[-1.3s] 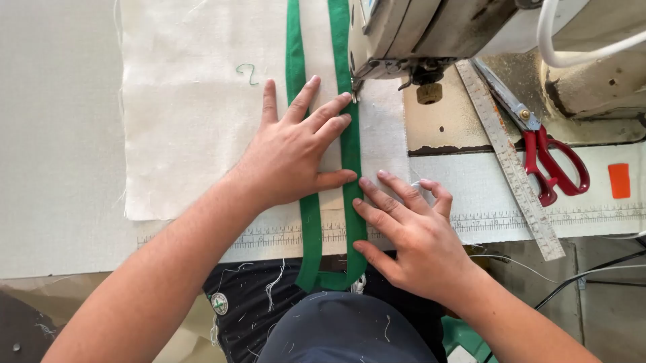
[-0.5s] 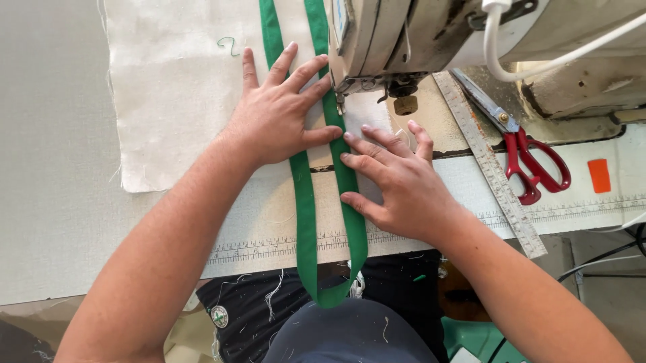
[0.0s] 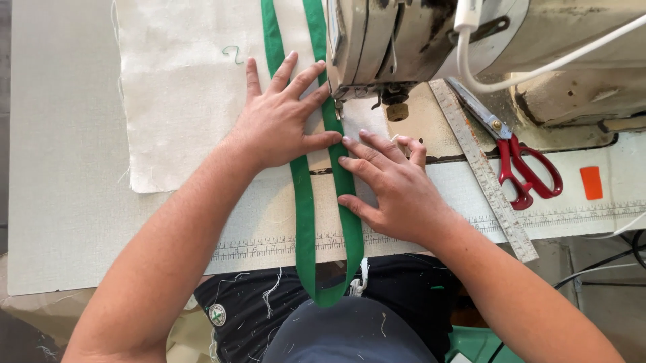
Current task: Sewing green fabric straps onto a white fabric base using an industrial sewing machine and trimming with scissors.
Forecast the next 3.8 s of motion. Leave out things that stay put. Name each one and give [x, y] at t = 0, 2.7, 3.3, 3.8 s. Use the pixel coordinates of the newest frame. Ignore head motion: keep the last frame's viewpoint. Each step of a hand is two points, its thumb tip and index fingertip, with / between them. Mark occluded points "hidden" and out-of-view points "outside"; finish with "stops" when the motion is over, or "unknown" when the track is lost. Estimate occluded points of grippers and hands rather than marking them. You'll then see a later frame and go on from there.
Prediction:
white fabric panel: [250, 69] [244, 53] [239, 167] [267, 174]
green fabric strap: [343, 166] [341, 156] [367, 128] [371, 117]
left hand: [342, 134]/[331, 84] [338, 100]/[333, 52] [266, 105]/[229, 66] [286, 162]/[265, 117]
right hand: [342, 200]/[342, 165] [562, 204]/[561, 179] [463, 171]/[485, 136] [429, 123]/[432, 102]

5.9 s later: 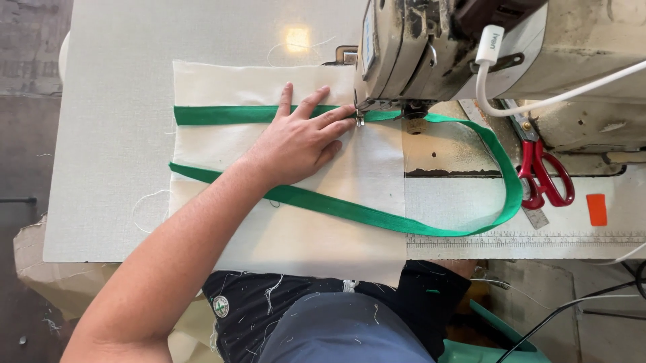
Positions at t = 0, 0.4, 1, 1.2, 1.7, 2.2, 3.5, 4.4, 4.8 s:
white fabric panel: [291, 169] [290, 169] [362, 194] [371, 197] [417, 204] [436, 196] [430, 172] [428, 170] [423, 148]
green fabric strap: [399, 115] [402, 116] [372, 114] [351, 121] [354, 132] [356, 138] [355, 121] [356, 136] [357, 134]
left hand: [338, 143]/[355, 121] [337, 143]/[356, 119] [278, 172]/[264, 140] [314, 184]/[307, 157] [364, 199]/[351, 147] [356, 194]/[346, 145] [367, 207]/[358, 148] [367, 256]/[360, 180] [363, 238]/[355, 165]

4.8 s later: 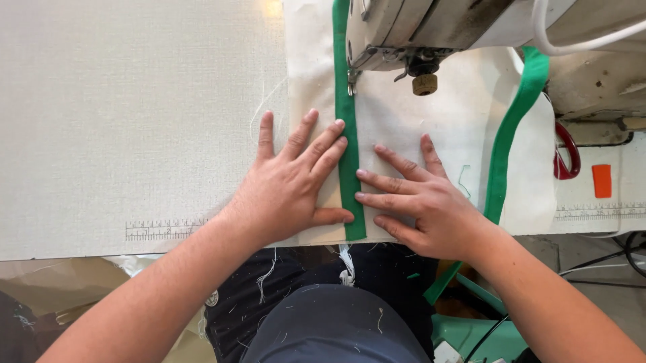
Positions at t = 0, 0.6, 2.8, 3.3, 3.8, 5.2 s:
white fabric panel: [422, 116] [415, 101] outside outside [104, 81] [109, 200]
green fabric strap: [345, 101] [342, 84] outside outside [196, 76] [241, 204]
red-handled scissors: [565, 149] [565, 149] [565, 149] [565, 149] [565, 149] [356, 226]
metal ruler: [518, 124] [518, 124] [518, 124] [518, 124] [518, 124] [298, 188]
left hand: [355, 220]/[344, 138] [354, 178]/[347, 112] [349, 41]/outside [359, 17]/outside [202, 88]/[146, 95] [241, 246]/[234, 222]
right hand: [376, 218]/[354, 198] [372, 201]/[355, 178] unknown

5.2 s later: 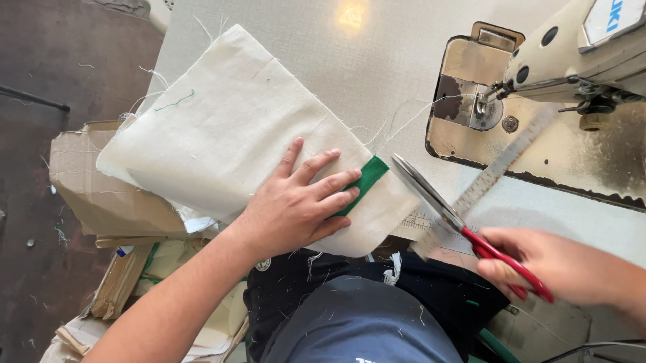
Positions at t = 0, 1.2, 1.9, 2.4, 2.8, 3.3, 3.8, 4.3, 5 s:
white fabric panel: [257, 146] [256, 81] [321, 53] [364, 89] [351, 79] [391, 69] [405, 68] [428, 56] [425, 53]
green fabric strap: [363, 182] [297, 158] [364, 150] [416, 182] [406, 165] [434, 172] [447, 171] [457, 163] [459, 166]
red-handled scissors: [464, 230] outside stops
metal ruler: [490, 176] [499, 170] outside hidden hidden hidden hidden hidden hidden
left hand: [354, 218]/[352, 195] [321, 30]/outside [426, 34]/outside [430, 168]/[440, 100] [442, 140]/[454, 83] [452, 138]/[470, 79] [468, 142]/[485, 77] [490, 126]/[488, 73] [489, 130]/[490, 70]
right hand: [473, 268]/[496, 278] [519, 177]/[517, 164] outside unknown

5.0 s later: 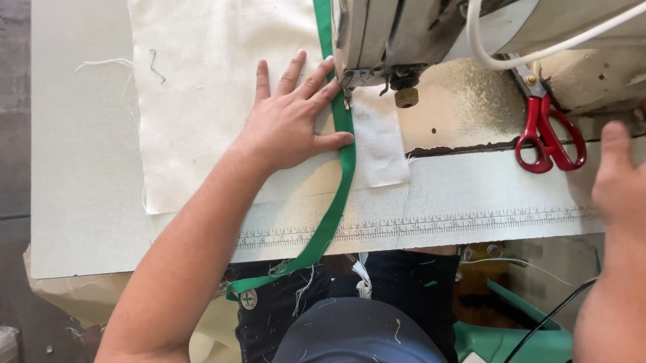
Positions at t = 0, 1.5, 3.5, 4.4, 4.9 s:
white fabric panel: [262, 86] [259, 60] [133, 75] [124, 108] [129, 155]
green fabric strap: [346, 176] [343, 160] [241, 153] [228, 190] [238, 222]
left hand: [354, 135]/[341, 74] [354, 126]/[336, 41] [246, 118]/[208, 76] [236, 152]/[202, 100] [219, 135]/[221, 131]
right hand: [613, 121]/[610, 190] [589, 137]/[635, 108] [349, 221]/[322, 192] [314, 164]/[334, 163] unknown

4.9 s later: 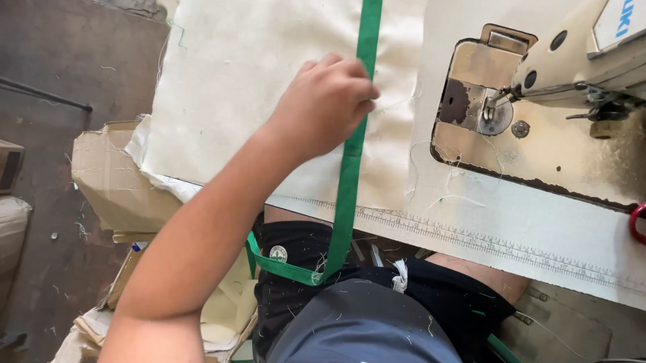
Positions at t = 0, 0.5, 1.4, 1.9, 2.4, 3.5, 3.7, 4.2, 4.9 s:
white fabric panel: [283, 91] [283, 91] [279, 105] [267, 121] [267, 132] [300, 76] [283, 65] [314, 46] [338, 182]
green fabric strap: [347, 192] [347, 192] [353, 148] [268, 210] [258, 214] [342, 182] [306, 167] [369, 155] [473, 246]
red-handled scissors: [638, 222] [614, 232] [481, 184] [431, 221] [412, 191] outside stops
left hand: [373, 105]/[372, 103] [382, 108]/[373, 115] [372, 258]/[380, 167] [240, 154]/[276, 144] [227, 153]/[268, 139] [378, 156]/[360, 81] [341, 134]/[320, 63] [319, 247]/[271, 241] [322, 338]/[295, 330]

